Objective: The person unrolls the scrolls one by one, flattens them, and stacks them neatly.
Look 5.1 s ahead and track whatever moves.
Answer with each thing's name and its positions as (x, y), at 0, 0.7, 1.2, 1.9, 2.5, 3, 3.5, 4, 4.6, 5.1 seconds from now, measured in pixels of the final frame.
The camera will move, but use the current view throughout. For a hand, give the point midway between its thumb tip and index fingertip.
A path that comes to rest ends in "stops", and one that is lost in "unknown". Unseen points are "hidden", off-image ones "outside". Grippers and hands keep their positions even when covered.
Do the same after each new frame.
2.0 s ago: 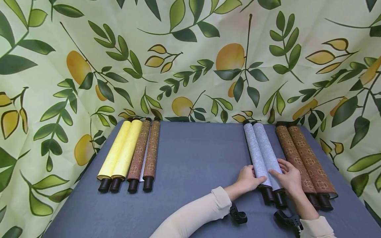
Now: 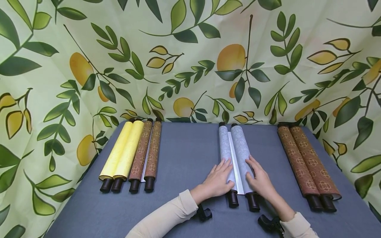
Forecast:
left hand: (235, 174) (230, 174) (226, 176) (223, 171) (220, 170) (218, 170) (214, 170) (213, 170) (212, 168) (209, 168)
right hand: (250, 167) (250, 170) (250, 169) (252, 169) (257, 169) (258, 169) (262, 169) (265, 169) (267, 170) (269, 170)

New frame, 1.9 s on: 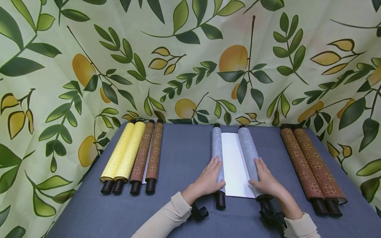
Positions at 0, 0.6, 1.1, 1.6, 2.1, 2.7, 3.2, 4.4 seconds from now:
left hand: (225, 173) (222, 172) (220, 172) (216, 172) (215, 171) (214, 170) (210, 169) (205, 167)
right hand: (255, 171) (260, 171) (261, 171) (265, 172) (268, 172) (270, 173) (272, 172) (279, 174)

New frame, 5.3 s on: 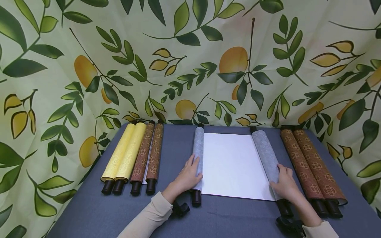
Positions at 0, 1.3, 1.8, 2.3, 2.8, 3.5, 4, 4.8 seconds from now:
left hand: (202, 166) (197, 166) (196, 165) (194, 165) (191, 164) (187, 164) (186, 164) (183, 164)

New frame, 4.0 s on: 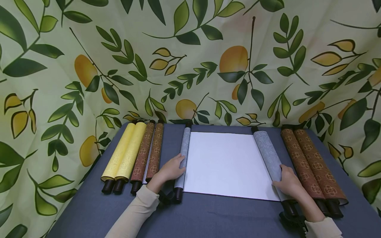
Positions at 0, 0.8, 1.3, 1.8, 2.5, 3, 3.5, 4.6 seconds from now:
left hand: (186, 163) (183, 164) (182, 164) (182, 164) (176, 163) (175, 163) (173, 161) (168, 158)
right hand: (283, 175) (287, 174) (293, 173) (292, 172) stops

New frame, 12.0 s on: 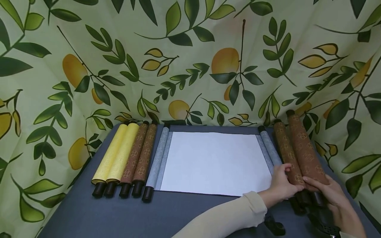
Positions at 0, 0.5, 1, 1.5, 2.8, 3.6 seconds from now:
brown patterned scroll: (299, 155) (287, 132) (258, 118) (234, 111) (219, 106) (217, 108)
left hand: (302, 175) (282, 162) (252, 150) (227, 145) (210, 140) (208, 140)
right hand: (311, 171) (293, 155) (265, 145) (239, 140) (226, 136) (224, 140)

